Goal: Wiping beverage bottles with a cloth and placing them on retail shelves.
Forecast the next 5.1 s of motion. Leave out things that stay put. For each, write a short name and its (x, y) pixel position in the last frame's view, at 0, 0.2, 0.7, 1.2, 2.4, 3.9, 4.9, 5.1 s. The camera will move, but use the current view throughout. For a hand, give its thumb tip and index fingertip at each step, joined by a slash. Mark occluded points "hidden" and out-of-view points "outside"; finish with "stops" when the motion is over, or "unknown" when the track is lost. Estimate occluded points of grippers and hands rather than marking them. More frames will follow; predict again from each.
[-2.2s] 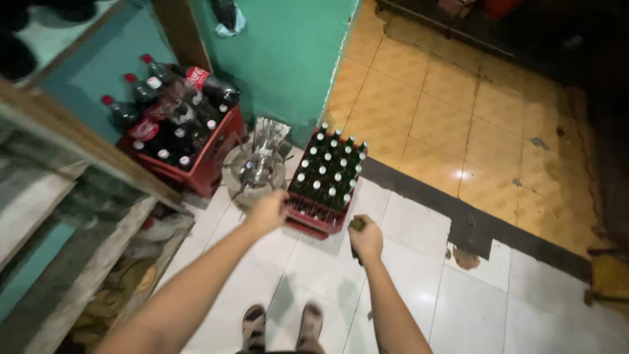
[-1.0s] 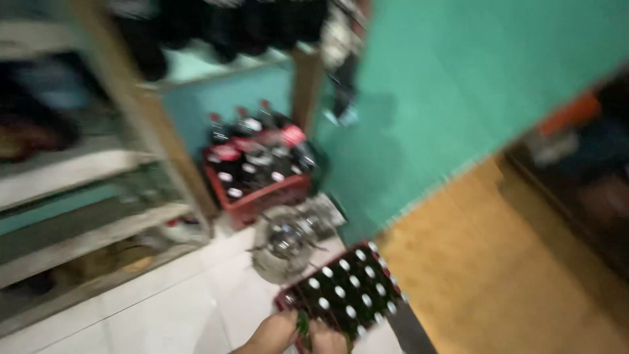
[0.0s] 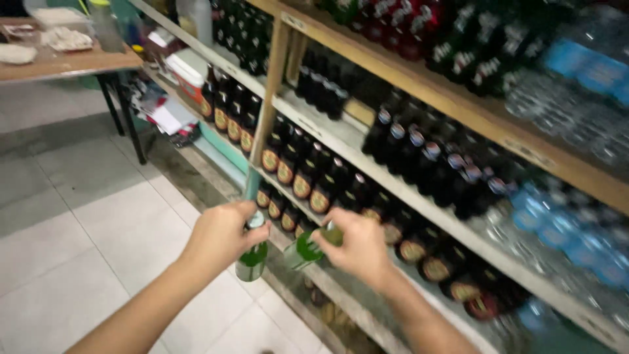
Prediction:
olive green cloth: (332, 234) (330, 156) outside outside outside outside (279, 17) (288, 16)
green Mountain Dew glass bottle: (253, 254) (233, 205) (211, 48) outside outside outside outside outside
green Mountain Dew glass bottle: (306, 250) (302, 197) outside outside outside stops
left hand: (271, 231)/(246, 227) (261, 168)/(228, 168) unknown
right hand: (317, 237)/(326, 225) (311, 164)/(321, 155) outside outside outside outside outside outside

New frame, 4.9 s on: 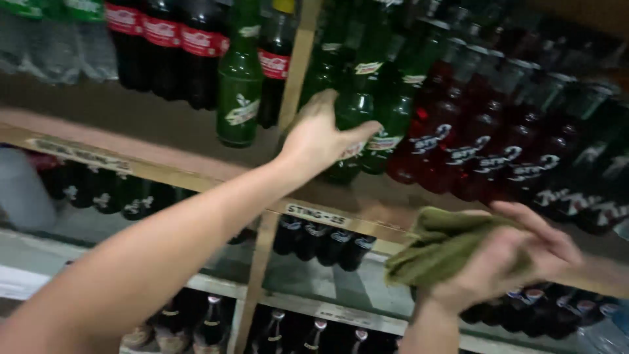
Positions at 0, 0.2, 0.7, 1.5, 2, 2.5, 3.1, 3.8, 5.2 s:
olive green cloth: (447, 246) (431, 229) (390, 223) (312, 76) (394, 59) (271, 113) (319, 206) (428, 207) (316, 334)
green Mountain Dew glass bottle: (354, 120) (356, 104) (353, 108) hidden hidden (345, 153) stops
green Mountain Dew glass bottle: (240, 90) (240, 90) (240, 90) (278, 118) (314, 169) (267, 98) (294, 129) (316, 108) (317, 145)
left hand: (374, 126)/(344, 116) (374, 115)/(338, 105) (377, 128)/(331, 74) (290, 138)/(275, 84) (284, 196)/(349, 159) (188, 150)/(263, 105) (287, 149)/(330, 165) (322, 124)/(314, 86) (315, 307)/(327, 281)
right hand: (516, 235)/(535, 226) (457, 200)/(491, 205) (386, 198)/(405, 206) (444, 38)/(438, 12) (385, 1)/outside (242, 162)/(236, 91) (294, 247)/(308, 236) (451, 179)/(456, 177) outside/(324, 320)

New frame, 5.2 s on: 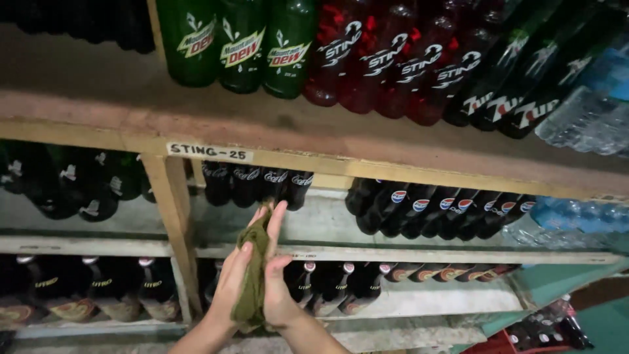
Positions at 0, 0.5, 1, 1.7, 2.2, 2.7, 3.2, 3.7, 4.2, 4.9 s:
olive green cloth: (252, 275) (195, 255) (185, 272) (177, 275) (174, 280) (166, 289) (166, 291) (166, 291) (165, 291) (173, 308)
small Coca-Cola glass bottle: (298, 187) (298, 187) (301, 178) (312, 187) (252, 196) (231, 190) (239, 187) stops
small Coca-Cola glass bottle: (272, 185) (272, 185) (272, 185) (272, 185) (272, 185) (272, 185) (272, 185) (272, 185) (288, 182) (271, 210)
left hand: (250, 246)/(265, 216) (173, 245)/(187, 219) (166, 265)/(180, 235) (157, 268)/(172, 240) (156, 275)/(169, 246) (146, 280)/(160, 251) (145, 281)/(159, 254) (143, 281)/(158, 254) (143, 279)/(157, 254) (150, 298)/(162, 272)
right hand: (257, 322)/(259, 260) (292, 206)/(318, 176) (300, 190)/(314, 164) (307, 199)/(327, 178) (249, 220)/(272, 194) (225, 208)/(252, 184) (230, 203)/(255, 180) (245, 199)/(269, 179) (284, 193)/(302, 168) (256, 234)/(280, 208)

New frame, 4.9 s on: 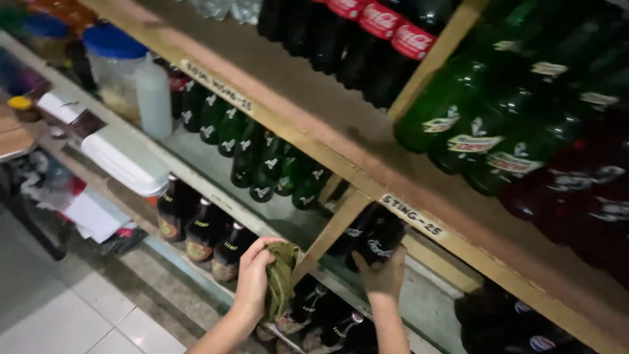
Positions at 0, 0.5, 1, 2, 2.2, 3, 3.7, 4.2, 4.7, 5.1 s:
olive green cloth: (280, 277) (294, 237) (268, 236) (283, 206) (284, 205) (282, 209) (278, 216) (272, 215) (183, 211) (153, 214)
small Coca-Cola glass bottle: (378, 243) (406, 246) (406, 246) (406, 246) (406, 246) (406, 246) hidden hidden hidden hidden
green 7up glass bottle: (267, 175) (267, 175) (282, 172) (308, 177) stops
green 7up glass bottle: (248, 159) (248, 159) (248, 159) (248, 159) (248, 159) (290, 167) (300, 180) (297, 217) stops
translucent plastic squeeze bottle: (153, 98) (153, 98) (153, 98) (153, 98) (153, 98) (153, 98) (153, 98) (153, 98) (151, 104) (99, 118)
left hand: (270, 260)/(285, 246) (275, 223)/(297, 209) (302, 149)/(304, 136) (317, 163)/(326, 155) (284, 135)/(276, 118) (282, 194)/(280, 167) (286, 199)/(286, 169) (230, 151)/(216, 125) (157, 131)/(126, 104) (141, 137)/(100, 106)
right hand: (358, 256)/(388, 245) (285, 246)/(306, 218) (275, 225)/(279, 216) (275, 207)/(287, 206) (278, 212)/(291, 219) (276, 211)/(288, 201) (264, 208)/(289, 221) (266, 223)/(283, 222) (175, 206)/(187, 195) (147, 187)/(167, 186)

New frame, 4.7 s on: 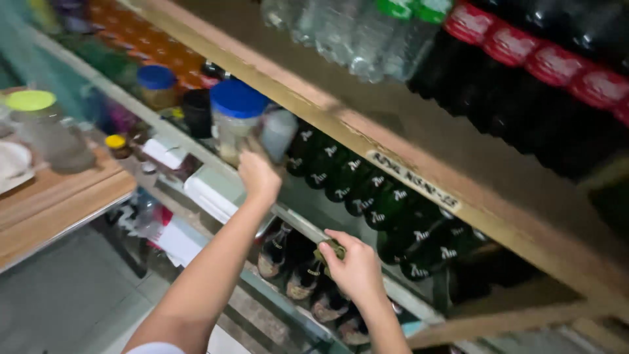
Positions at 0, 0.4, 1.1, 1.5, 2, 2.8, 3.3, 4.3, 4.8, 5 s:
olive green cloth: (331, 252) (300, 255) (248, 198) (246, 197) (243, 198) (78, 237) (24, 296) (358, 287) (368, 288) (355, 275)
translucent plastic squeeze bottle: (276, 136) (246, 159) outside outside outside outside outside hidden hidden hidden
large plastic jar with blue lid: (237, 118) (237, 118) (292, 162) (298, 167) (288, 167) (123, 215) outside hidden hidden hidden
left hand: (279, 161)/(252, 136) (275, 172)/(238, 144) (14, 219)/outside (16, 217)/outside (193, 197)/(170, 162) (77, 244)/outside outside (335, 178)/(334, 152) (348, 123)/(337, 99) (343, 114)/(334, 88)
right hand: (325, 248)/(329, 234) (297, 229)/(303, 222) (240, 176)/(281, 141) (243, 174)/(283, 150) (238, 177)/(285, 150) (59, 246)/(73, 182) (1, 298)/(9, 268) (374, 264)/(377, 254) (378, 266)/(381, 261) (366, 256)/(369, 250)

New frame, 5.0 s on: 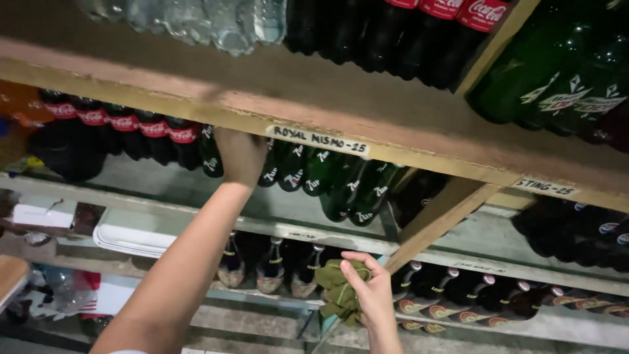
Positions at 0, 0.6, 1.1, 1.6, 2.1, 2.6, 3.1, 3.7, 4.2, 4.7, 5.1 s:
olive green cloth: (341, 290) (323, 288) (359, 246) (360, 218) (360, 219) (365, 223) (361, 217) (271, 218) (248, 206) (247, 206) (374, 187)
green 7up glass bottle: (374, 195) (374, 195) (374, 195) (383, 181) (377, 178) (380, 180) (377, 180) (273, 174) (253, 162) (250, 160) (240, 159)
green 7up glass bottle: (344, 191) (344, 191) (344, 191) (351, 176) (349, 175) (353, 177) (350, 175) (245, 167) (226, 158) (224, 155) (212, 152)
left hand: (260, 130)/(239, 106) (220, 128)/(197, 101) (322, 178)/(316, 162) (356, 187)/(345, 168) (354, 194)/(343, 166) (354, 200)/(345, 169) (350, 200)/(342, 164) (253, 198)/(232, 156) (238, 185)/(219, 146) (241, 182)/(212, 137) (233, 176)/(205, 160)
right hand: (343, 267)/(343, 258) (325, 268)/(326, 260) (372, 223)/(380, 223) (367, 181)/(387, 178) (367, 183)/(387, 179) (360, 185)/(392, 176) (360, 189)/(388, 175) (252, 187)/(284, 171) (237, 171)/(265, 158) (233, 177)/(266, 150) (383, 153)/(404, 156)

